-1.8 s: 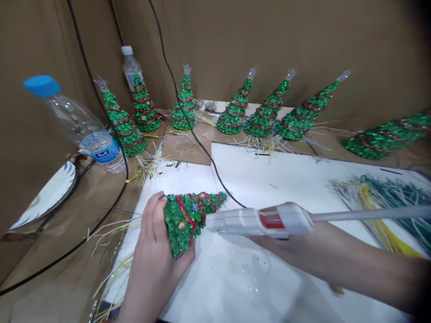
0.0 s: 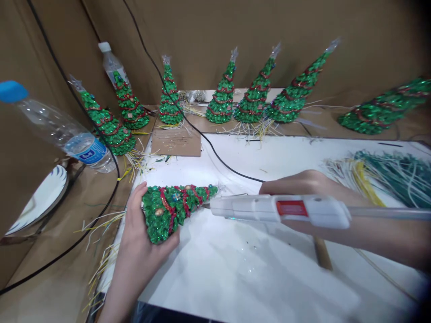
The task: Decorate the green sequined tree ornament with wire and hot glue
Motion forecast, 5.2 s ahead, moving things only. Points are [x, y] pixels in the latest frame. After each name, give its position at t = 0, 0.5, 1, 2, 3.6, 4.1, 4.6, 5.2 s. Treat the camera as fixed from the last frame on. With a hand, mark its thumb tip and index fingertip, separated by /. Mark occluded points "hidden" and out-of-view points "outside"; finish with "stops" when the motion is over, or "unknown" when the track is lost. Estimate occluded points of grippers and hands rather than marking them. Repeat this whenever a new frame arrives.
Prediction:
white hot glue gun: [288, 209] [284, 221] [280, 234] [257, 226] hidden [227, 133] [230, 130] [242, 121]
left hand: [172, 225]/[148, 185] [173, 228]/[149, 185] [173, 223]/[150, 181] [171, 223]/[151, 182] [164, 155]/[158, 153] [164, 155]/[158, 153] [160, 154]/[159, 151] [164, 152]/[159, 150]

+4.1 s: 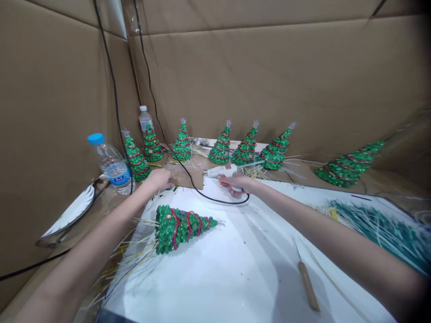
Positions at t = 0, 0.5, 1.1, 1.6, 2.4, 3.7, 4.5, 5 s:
white hot glue gun: [226, 173] [227, 171] [236, 167] [254, 202] [244, 227] [241, 248] [259, 231] [236, 210]
left hand: [173, 185]/[168, 182] [171, 184]/[169, 181] [174, 182]/[170, 180] [163, 231]/[155, 213] [164, 243]/[159, 220] [165, 239]/[157, 213] [168, 238]/[160, 214] [162, 255]/[159, 227]
right hand: [215, 177]/[225, 184] [215, 175]/[225, 181] [227, 176]/[231, 180] [233, 206]/[248, 209] [232, 217]/[235, 225] [231, 227]/[234, 235] [253, 219]/[256, 225] [250, 207]/[243, 202]

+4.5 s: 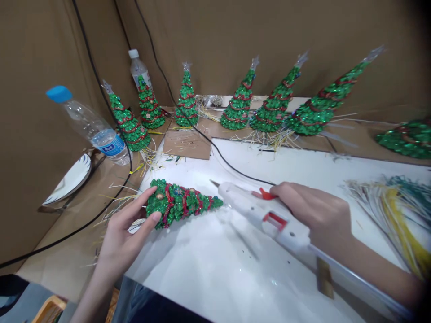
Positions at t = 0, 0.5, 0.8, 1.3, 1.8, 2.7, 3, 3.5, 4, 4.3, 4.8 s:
green sequined tree ornament: [177, 202] [176, 207] [175, 209] [174, 213] [173, 217] [178, 207] [176, 206] [180, 209] stops
white hot glue gun: [275, 215] [246, 184] [244, 181] [248, 181] stops
wooden-handled awl: [324, 274] [324, 274] [324, 274] [332, 277] outside [206, 279] [210, 289] [220, 315] [234, 277] [235, 266] [224, 271]
left hand: [160, 213]/[153, 187] [154, 229]/[151, 201] [154, 236]/[150, 210] [154, 242]/[150, 220] [153, 242]/[154, 227] [157, 194]/[170, 187] [155, 196]/[171, 190] [162, 197]/[177, 193] stops
right hand: [268, 198]/[271, 204] [265, 181]/[257, 175] [264, 183]/[254, 172] [315, 255]/[314, 246] [259, 303]/[229, 264] [208, 260]/[195, 239] [201, 254]/[202, 266] [208, 255]/[207, 269] [220, 245]/[216, 252] [217, 239]/[218, 250] [205, 241]/[207, 259]

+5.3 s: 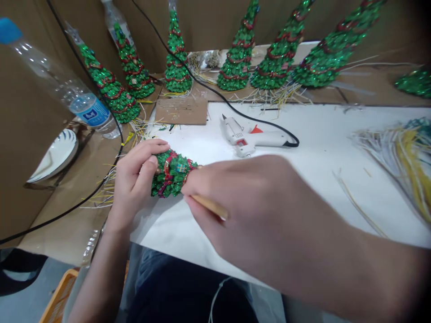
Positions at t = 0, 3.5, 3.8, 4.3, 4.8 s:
green sequined tree ornament: [177, 176] [187, 180] stops
wooden-handled awl: [207, 205] [220, 224] [252, 202] [224, 198] [260, 162]
right hand: [195, 189]/[195, 202] [222, 221]/[235, 246] [229, 189]/[238, 211] [204, 192]/[203, 206] [222, 161]/[226, 184]

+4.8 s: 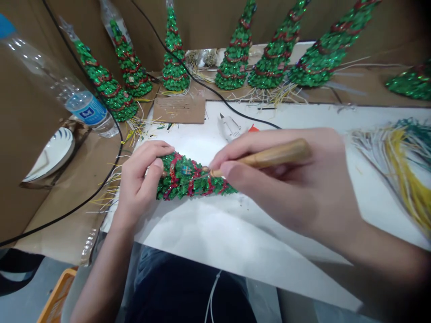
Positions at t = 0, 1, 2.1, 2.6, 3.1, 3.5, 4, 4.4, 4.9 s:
wooden-handled awl: [256, 160] [257, 235] hidden [268, 217] [263, 236] [256, 207] [254, 177] [261, 199] [248, 179]
right hand: [219, 158]/[223, 181] [225, 209]/[210, 210] unknown

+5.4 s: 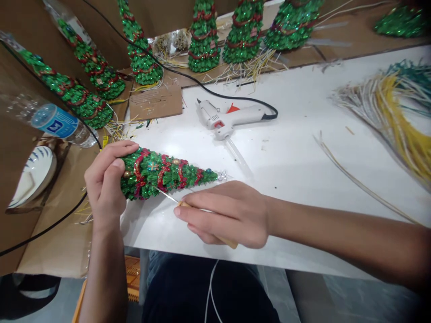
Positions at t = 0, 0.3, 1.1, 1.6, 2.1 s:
wooden-handled awl: [202, 221] [183, 216] [199, 234] [183, 215] [206, 179]
right hand: [192, 221]/[181, 212] [183, 231]/[178, 219] [190, 235]/[176, 217] [186, 233]/[177, 216] [184, 172]/[177, 189]

